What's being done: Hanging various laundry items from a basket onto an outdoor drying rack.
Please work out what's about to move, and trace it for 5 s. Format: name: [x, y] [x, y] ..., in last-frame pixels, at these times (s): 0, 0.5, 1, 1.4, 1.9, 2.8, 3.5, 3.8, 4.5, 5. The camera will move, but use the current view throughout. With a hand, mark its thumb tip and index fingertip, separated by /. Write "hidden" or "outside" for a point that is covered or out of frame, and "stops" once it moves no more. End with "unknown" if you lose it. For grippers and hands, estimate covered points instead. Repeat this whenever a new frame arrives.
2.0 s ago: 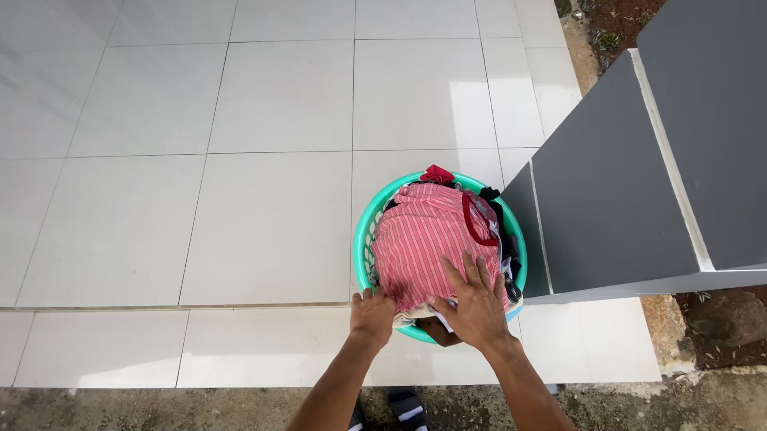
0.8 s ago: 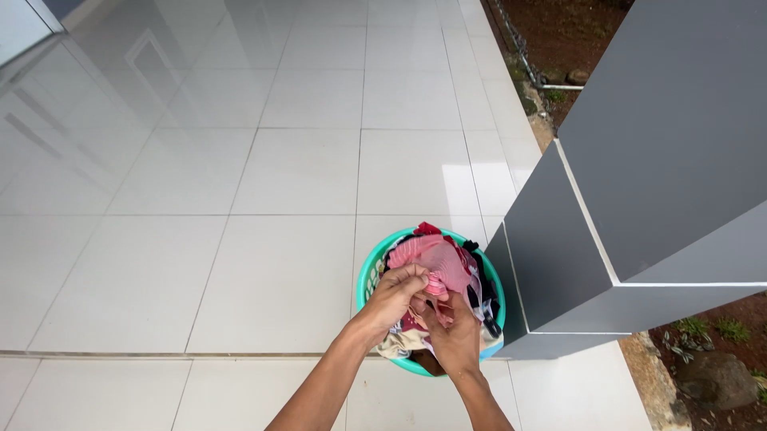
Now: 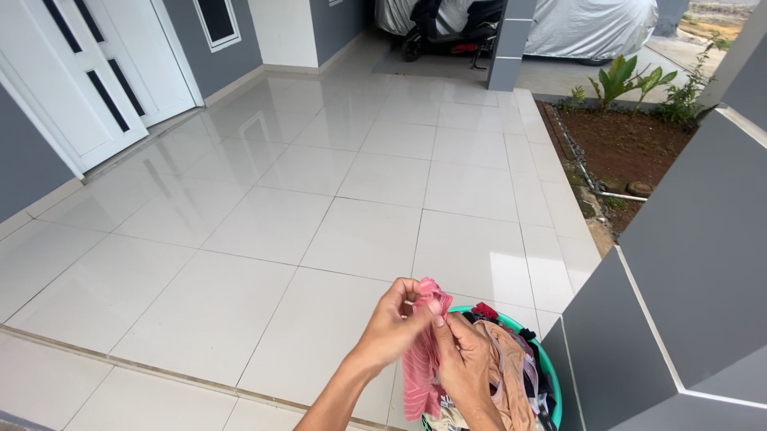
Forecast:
pink striped shirt: [422, 341] [405, 340] [392, 338] [356, 310] [385, 313] [403, 353] outside outside hidden hidden
left hand: [427, 300]/[424, 297] [360, 301]/[356, 298] [394, 402]/[392, 395] [396, 286]/[374, 278] [380, 319]/[375, 294] [422, 406]/[416, 380] outside outside unknown
right hand: [436, 320]/[434, 322] [449, 292]/[436, 296] [297, 384]/[293, 391] [362, 361]/[366, 355] [407, 307]/[407, 296] [396, 309]/[403, 301] outside outside outside unknown

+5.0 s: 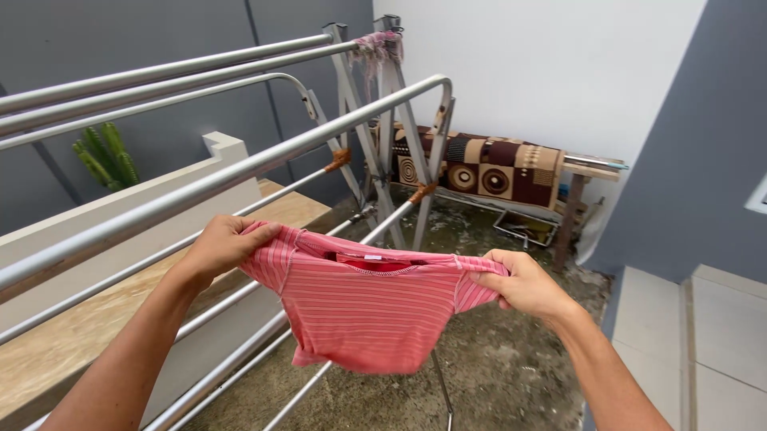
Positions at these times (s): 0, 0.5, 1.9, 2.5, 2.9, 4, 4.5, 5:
pink striped shirt: [369, 302] [328, 205] [326, 223] [357, 229] [345, 231] [328, 235] [332, 234] [335, 229]
left hand: [276, 227]/[277, 238] [181, 146]/[197, 144] [256, 211]/[255, 213] [332, 229]/[323, 229] [373, 285]/[363, 283] [307, 277]/[297, 280] [309, 283]/[305, 283] [308, 286]/[305, 289]
right hand: [472, 274]/[475, 283] [403, 133]/[401, 131] [350, 157]/[348, 158] [360, 195]/[357, 197] [389, 278]/[386, 285] [353, 213]/[349, 221] [356, 210]/[354, 216] [360, 207]/[358, 213]

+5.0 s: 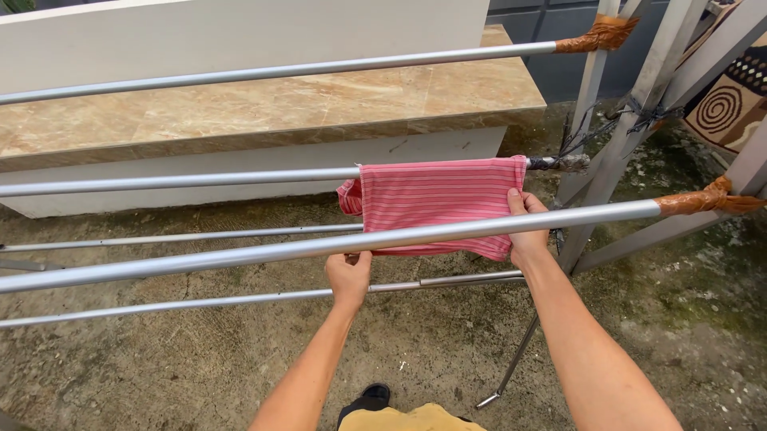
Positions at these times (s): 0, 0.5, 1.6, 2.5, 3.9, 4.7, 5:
pink striped shirt: [440, 204] [436, 200] [468, 201] [444, 201] [432, 205] [432, 205] hidden
left hand: [367, 251]/[365, 250] [392, 247]/[378, 236] [397, 193]/[386, 195] [377, 242]/[375, 237] [370, 211]/[374, 189] [154, 398]/[102, 368] outside
right hand: [511, 190]/[503, 198] [517, 184]/[497, 194] [554, 168]/[551, 173] [508, 234]/[511, 235] [449, 210]/[458, 181] [176, 388]/[144, 347] outside

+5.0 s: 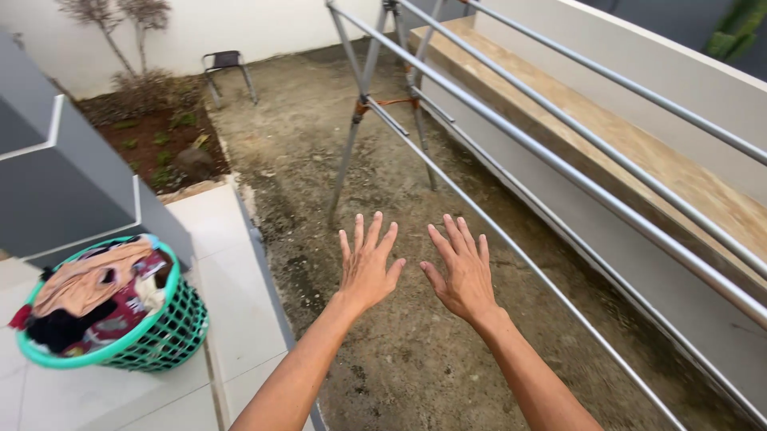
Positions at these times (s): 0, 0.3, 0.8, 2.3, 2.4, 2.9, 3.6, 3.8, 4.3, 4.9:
peach underwear: [90, 278] [90, 278] [90, 278] [82, 241] [82, 227] [167, 183] [236, 127] [285, 133] [348, 110] [370, 118]
left hand: [401, 264]/[393, 225] [299, 258]/[282, 227] [218, 223]/[197, 209] [119, 244]/[118, 247] [110, 222]/[113, 225] [143, 159]/[131, 151] [252, 141]/[250, 130] [283, 175]/[284, 174] [326, 109]/[334, 125] [384, 103]/[392, 95]
right hand: [423, 267]/[430, 227] [314, 249]/[310, 210] [219, 211]/[207, 187] [139, 216]/[136, 206] [140, 215]/[133, 202] [164, 158]/[173, 167] [247, 86]/[239, 103] [312, 60]/[301, 76] [418, 78]/[409, 86] [388, 134]/[391, 139]

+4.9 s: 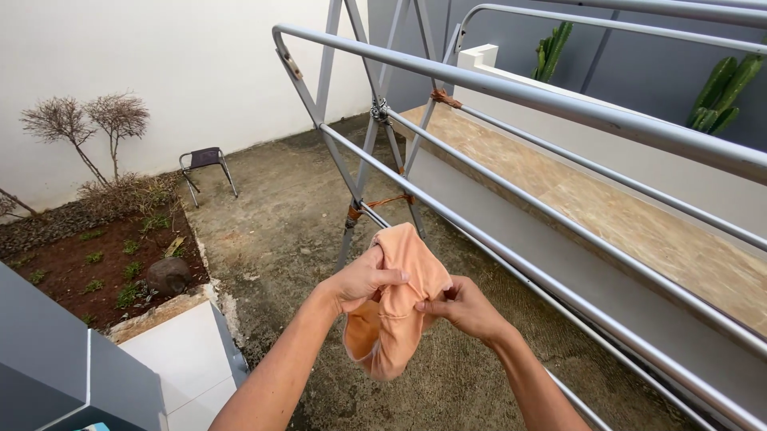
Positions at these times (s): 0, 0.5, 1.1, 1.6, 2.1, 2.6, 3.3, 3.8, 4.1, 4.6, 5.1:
peach underwear: [395, 302] [444, 299] [476, 379] outside outside outside outside outside outside outside outside
left hand: [406, 268]/[412, 246] [423, 257]/[437, 265] [496, 360]/[505, 348] outside outside outside outside outside unknown
right hand: [418, 311]/[418, 304] [505, 294]/[506, 307] [539, 354]/[525, 365] outside outside unknown

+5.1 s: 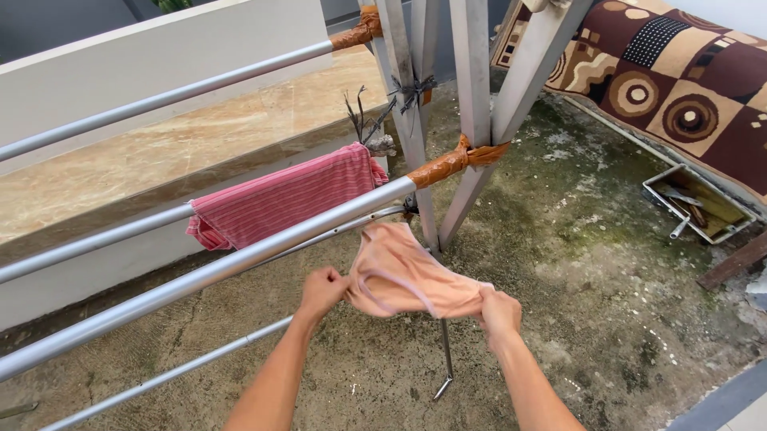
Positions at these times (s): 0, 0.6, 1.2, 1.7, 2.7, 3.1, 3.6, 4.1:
peach underwear: [407, 278] [395, 267] [365, 271] [356, 277] [373, 271] [358, 275] [356, 284] [355, 288]
left hand: [345, 275]/[340, 282] [359, 278]/[357, 273] [325, 299]/[339, 264] [321, 296]/[320, 261] [267, 322]/[277, 301] [307, 286]/[310, 280] [296, 275]/[303, 274] [330, 303]/[324, 285]
right hand: [487, 289]/[479, 298] [412, 295]/[410, 278] [383, 288]/[380, 248] [377, 283]/[378, 245] [338, 290]/[334, 274] [330, 268]/[329, 266] [342, 257]/[342, 254] [358, 270]/[355, 263]

